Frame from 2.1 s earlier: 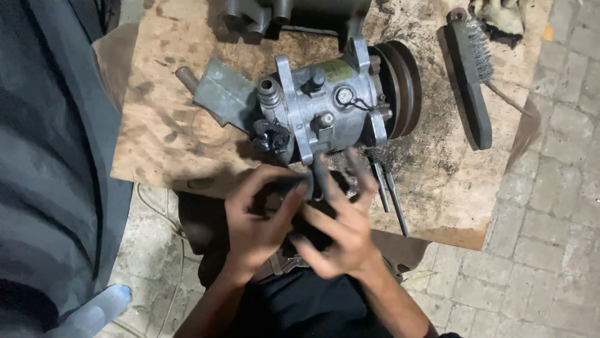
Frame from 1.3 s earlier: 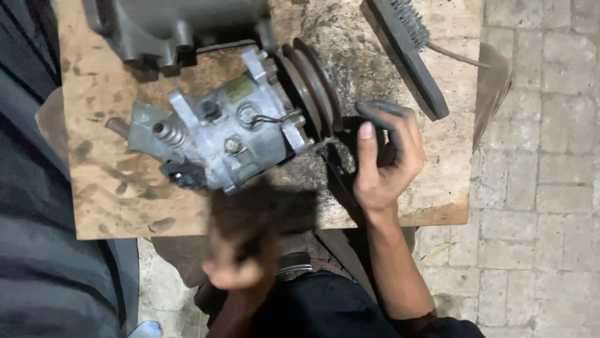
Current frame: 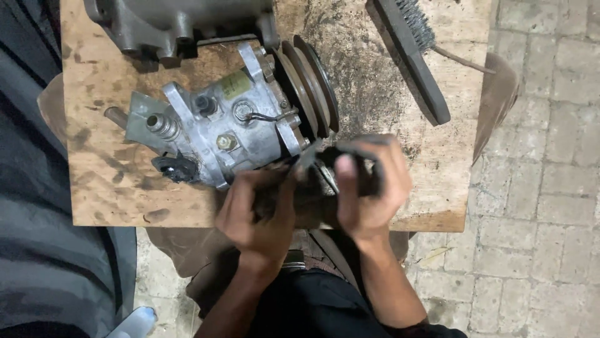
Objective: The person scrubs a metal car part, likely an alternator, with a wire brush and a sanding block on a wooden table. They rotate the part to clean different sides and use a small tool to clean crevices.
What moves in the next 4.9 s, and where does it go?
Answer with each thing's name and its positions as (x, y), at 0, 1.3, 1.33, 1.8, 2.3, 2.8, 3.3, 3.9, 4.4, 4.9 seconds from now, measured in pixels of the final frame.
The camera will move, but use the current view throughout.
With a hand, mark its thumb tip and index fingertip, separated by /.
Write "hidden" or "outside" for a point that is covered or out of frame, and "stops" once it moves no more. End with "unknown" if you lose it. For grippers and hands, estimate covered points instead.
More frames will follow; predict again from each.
dark gray sandpaper piece: (328, 158) (317, 159) (317, 160) (315, 158) (319, 158) (322, 158) (316, 158) (304, 155) (304, 158) (306, 164)
left hand: (282, 167)/(280, 179) (171, 227)/(184, 212) (176, 210)/(172, 193) (191, 145)/(159, 106) (182, 149)/(113, 120) (184, 151)/(128, 117) (176, 156)/(125, 117) (178, 156)/(128, 115) (178, 156)/(127, 116) (176, 152)/(114, 116)
right hand: (345, 156)/(340, 147) (311, 150)/(317, 146) (308, 152)/(315, 151) (307, 157)/(319, 162) (307, 160)/(321, 168) (305, 166)/(324, 168) (297, 158)/(308, 163) (290, 145)/(313, 163) (282, 152)/(302, 162) (282, 155)/(299, 161)

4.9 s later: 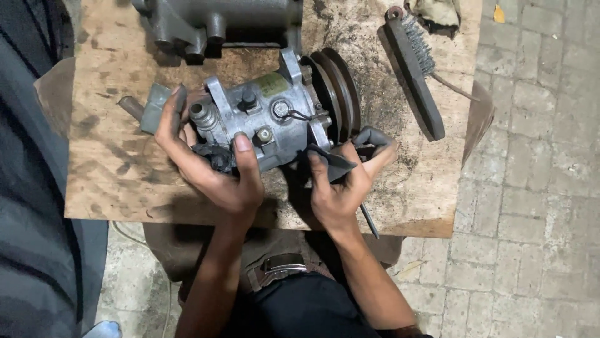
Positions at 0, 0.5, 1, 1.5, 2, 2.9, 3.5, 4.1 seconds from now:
dark gray sandpaper piece: (334, 163) (341, 160) (340, 156) (340, 155) (338, 148) (400, 146) (419, 126) (392, 140)
right hand: (313, 153)/(325, 161) (332, 153)/(337, 167) (331, 147)/(338, 167) (329, 145)/(333, 155) (327, 139)/(340, 158) (408, 140)/(400, 141) (411, 121)/(433, 114) (389, 139)/(395, 133)

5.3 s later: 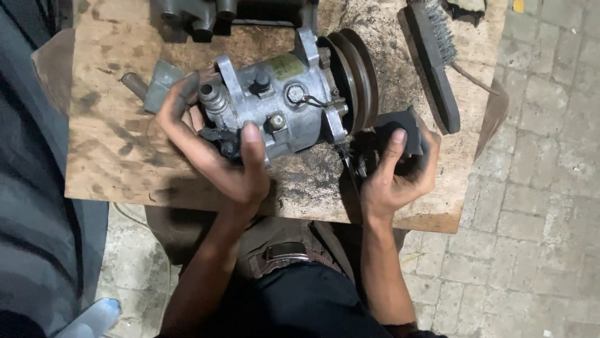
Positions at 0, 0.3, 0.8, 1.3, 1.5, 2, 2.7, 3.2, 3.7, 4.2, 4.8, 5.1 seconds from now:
silver metal compressor with pulley: (286, 100) (284, 102) (286, 98) (277, 76) (276, 75) (274, 56) (265, 42) (262, 37) (260, 38) (252, 42) stops
dark gray sandpaper piece: (397, 133) (394, 135) (402, 146) (399, 146) (396, 147) (389, 102) (372, 121) (383, 134) (379, 132) (373, 135) (376, 134) (345, 139)
left hand: (243, 124)/(189, 84) (275, 168)/(157, 97) (277, 157)/(202, 76) (258, 127)/(191, 36) (254, 111)/(182, 31) (240, 63)/(152, 12) (227, 38)/outside (219, 25)/(102, 34) (220, 28)/outside (214, 33)/outside (211, 26)/outside (208, 26)/outside
right hand: (401, 135)/(410, 127) (397, 135)/(403, 126) (417, 145)/(418, 141) (415, 144)/(415, 138) (413, 142)/(414, 139) (383, 98)/(386, 73) (352, 115)/(395, 97) (367, 129)/(382, 132) (365, 132)/(381, 123) (365, 132)/(375, 130) (371, 131)/(378, 133) (331, 134)/(352, 136)

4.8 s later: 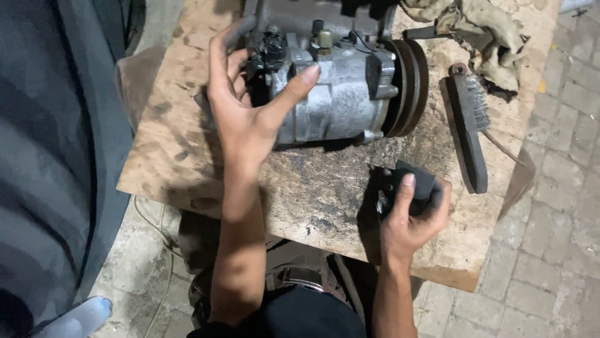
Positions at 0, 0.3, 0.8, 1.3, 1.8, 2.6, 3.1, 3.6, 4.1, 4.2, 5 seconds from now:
silver metal compressor with pulley: (337, 92) (337, 91) (330, 91) (329, 89) (332, 92) (324, 94) stops
dark gray sandpaper piece: (413, 182) (387, 182) (329, 134) (322, 107) (326, 118) (309, 104) (310, 114) (311, 110) (397, 76) (348, 102) (357, 87)
left hand: (305, 75)/(240, 20) (304, 74)/(242, 20) (293, 78)/(236, 22) (274, 53)/(243, 32) (274, 55)/(248, 35) (266, 60)/(240, 34) (267, 55)/(241, 30) (270, 52)/(245, 29) stops
right hand: (410, 178)/(415, 181) (376, 176)/(393, 180) (305, 127)/(327, 128) (303, 92)/(329, 94) (305, 105)/(329, 111) (298, 93)/(321, 102) (298, 99)/(315, 115) (296, 97)/(322, 102) (370, 49)/(397, 49) (319, 75)/(349, 76) (323, 69)/(362, 61)

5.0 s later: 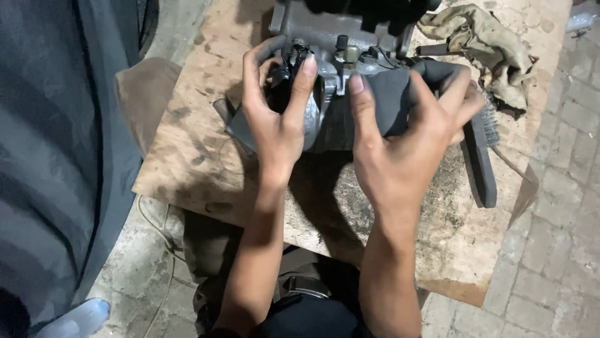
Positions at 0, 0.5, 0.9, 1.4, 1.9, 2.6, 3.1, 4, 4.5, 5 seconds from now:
dark gray sandpaper piece: (384, 101) (358, 62) (401, 152) (476, 134) (439, 119) (429, 74) (424, 68) (430, 60) stops
left hand: (307, 64)/(284, 41) (314, 66)/(293, 43) (315, 64)/(291, 44) (321, 63)/(296, 44) (318, 63)/(299, 46) stops
right hand: (355, 84)/(389, 77) (335, 48)/(359, 43) (378, 129)/(396, 134) (467, 128)/(481, 122) (418, 122)/(439, 119) (403, 90)/(496, 70) (409, 77)/(497, 58) (411, 63)/(476, 36) (410, 75)/(472, 51) (411, 78)/(471, 55)

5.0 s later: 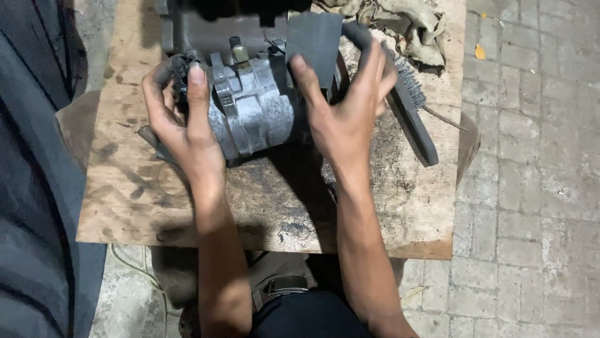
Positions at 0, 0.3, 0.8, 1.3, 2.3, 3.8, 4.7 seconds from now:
dark gray sandpaper piece: (313, 49) (316, 67) (313, 56) (316, 66) (318, 56) (318, 88) (330, 97)
right hand: (298, 66)/(352, 30) (301, 79)/(364, 43) (299, 71)/(361, 37) (301, 76)/(371, 39) (314, 59)/(378, 30) (305, 96)/(334, 96) (327, 91)/(359, 76)

